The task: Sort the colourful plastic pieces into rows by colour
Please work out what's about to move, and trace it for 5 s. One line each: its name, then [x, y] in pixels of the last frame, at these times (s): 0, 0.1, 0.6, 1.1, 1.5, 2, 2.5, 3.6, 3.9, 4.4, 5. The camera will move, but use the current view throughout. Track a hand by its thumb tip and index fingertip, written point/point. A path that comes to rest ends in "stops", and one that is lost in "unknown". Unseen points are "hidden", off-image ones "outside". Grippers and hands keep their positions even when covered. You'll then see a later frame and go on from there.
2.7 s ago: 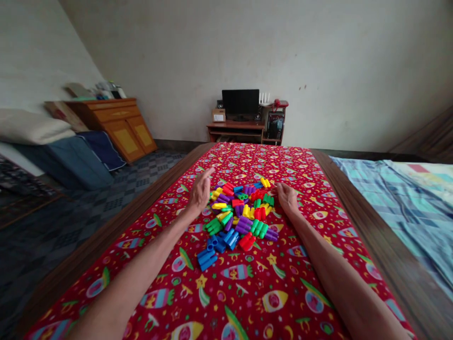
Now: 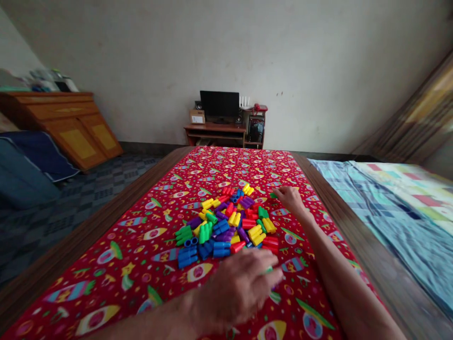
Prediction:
green plastic piece: [273, 195] [274, 190] [273, 190] [271, 184] stops
green plastic piece: [263, 212] [263, 212] [263, 212] [261, 212] [275, 191] [282, 188] hidden [284, 185] stops
left hand: [266, 286]/[277, 273] outside [271, 321]/[278, 303] [271, 321]/[279, 302] [272, 320]/[280, 301] [273, 310]/[276, 300] [271, 305]/[276, 300] [271, 310]/[277, 300] [272, 311]/[277, 300] [269, 308]/[278, 299] [254, 281]/[266, 272]
right hand: [273, 189]/[278, 200] [276, 186]/[276, 194] [277, 196]/[273, 196] [258, 215]/[261, 211] [274, 192]/[272, 193] [283, 187]/[284, 188] unknown

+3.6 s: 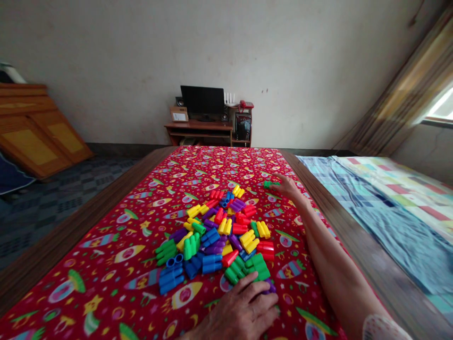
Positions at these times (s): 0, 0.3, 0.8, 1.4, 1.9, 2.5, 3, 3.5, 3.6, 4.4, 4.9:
pile of colourful plastic pieces: [215, 235] [215, 235] [215, 235] [214, 234] [212, 231] [212, 227] stops
yellow plastic piece: [247, 238] [247, 238] [247, 238] [247, 238] [247, 238] [239, 229] [271, 197] [271, 192] [270, 193] [265, 195] [265, 195]
left hand: [272, 326]/[277, 313] [273, 329]/[278, 313] [270, 325]/[279, 312] [252, 295]/[264, 282] [229, 254]/[236, 251] [215, 230]/[223, 214] stops
right hand: [269, 186]/[270, 177] [267, 188]/[264, 184] [274, 188]/[270, 185] [256, 214]/[251, 214] [251, 223]/[243, 225] [241, 228]/[233, 220] [273, 190]/[277, 200] [268, 191]/[270, 189] [267, 191]/[270, 192] [262, 198]/[268, 195] [243, 192]/[232, 189]

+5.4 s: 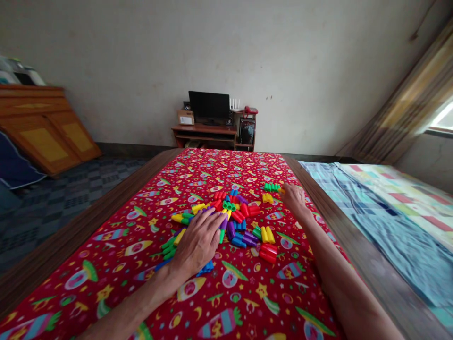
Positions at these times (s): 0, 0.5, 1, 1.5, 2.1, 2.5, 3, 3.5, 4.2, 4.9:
red plastic piece: [254, 211] [254, 211] [254, 211] [254, 211] [256, 216] [255, 213] [266, 205] [266, 206] stops
red plastic piece: [244, 211] [244, 211] [244, 211] [244, 211] [244, 211] [244, 211] [244, 211] [244, 209] [273, 198] [280, 212]
right hand: [282, 191]/[281, 191] [281, 200]/[273, 193] [277, 203]/[271, 194] [263, 201]/[261, 200] [262, 211]/[251, 209] [251, 218]/[253, 210] [268, 208]/[263, 206] [248, 216]/[245, 212] [274, 199]/[273, 195] [286, 208]/[284, 210]

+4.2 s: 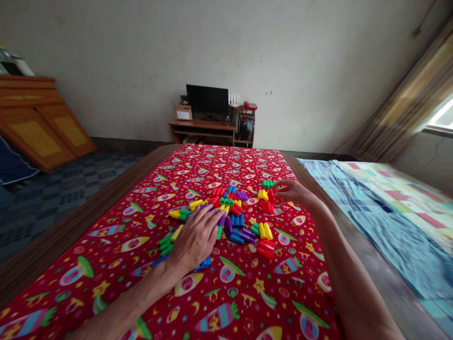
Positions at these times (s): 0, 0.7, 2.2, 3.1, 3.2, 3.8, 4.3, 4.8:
red plastic piece: [272, 195] [279, 209] [275, 207] stops
red plastic piece: [236, 210] [236, 210] [291, 207] [287, 210] stops
red plastic piece: [265, 248] [265, 248] [265, 248] [265, 248] [265, 248] [261, 252] [282, 205] [279, 205]
yellow plastic piece: [265, 230] [265, 230] [265, 230] [265, 230] [264, 232] [272, 245] stops
right hand: [272, 196]/[271, 192] [285, 206]/[283, 207] [290, 208]/[294, 213] [260, 237]/[254, 229] [258, 239]/[251, 229] [259, 258]/[262, 250] [279, 202]/[283, 205] [275, 204]/[274, 211]

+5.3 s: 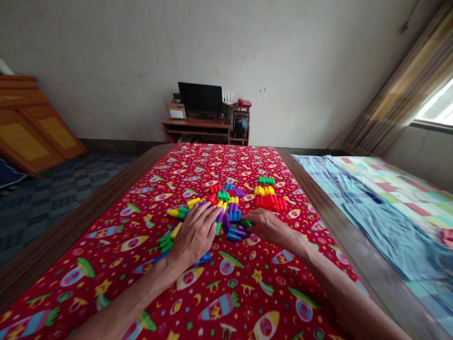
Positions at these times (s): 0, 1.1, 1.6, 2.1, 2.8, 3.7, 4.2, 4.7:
green plastic piece: [246, 223] [247, 223] [269, 184] [276, 181] stops
yellow plastic piece: [268, 238] [268, 238] [268, 238] [268, 238] [268, 238] [268, 238] [266, 239] [280, 190]
purple plastic piece: [239, 193] [239, 193] [239, 193] [239, 193] [237, 193] hidden hidden [281, 235]
right hand: [249, 227]/[243, 224] [247, 224]/[246, 220] [269, 193]/[263, 183] [279, 184]/[274, 179] [238, 197]/[231, 198] unknown

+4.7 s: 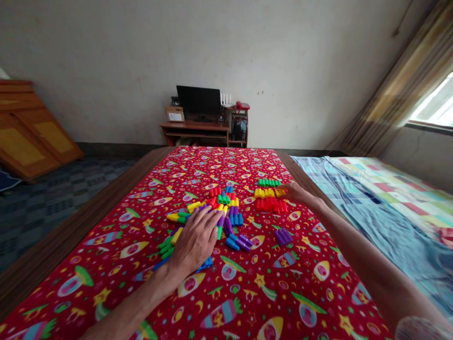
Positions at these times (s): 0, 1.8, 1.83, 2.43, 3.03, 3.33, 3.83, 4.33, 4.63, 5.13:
red plastic piece: hidden [207, 218] [202, 214] [216, 231] [288, 197] [289, 202] [289, 204] stops
yellow plastic piece: hidden [225, 218] [228, 218] [232, 224] [235, 229] [235, 229] [235, 229] [233, 208] [226, 219] [229, 228]
left hand: [217, 227]/[224, 211] [208, 217]/[207, 215] [204, 215]/[205, 214] [214, 222]/[213, 229] [222, 235]/[228, 235] [223, 236]/[228, 235] [222, 235]/[228, 236] [218, 227]/[225, 224] [225, 228]/[225, 224] [222, 225]/[227, 222]
right hand: [282, 196]/[276, 192] [232, 217]/[225, 214] [234, 216]/[226, 214] [220, 235]/[204, 225] [290, 201]/[283, 191] [291, 206]/[282, 196] [284, 199]/[277, 195] [228, 220]/[224, 204] [221, 220]/[226, 219] [232, 223]/[223, 220]

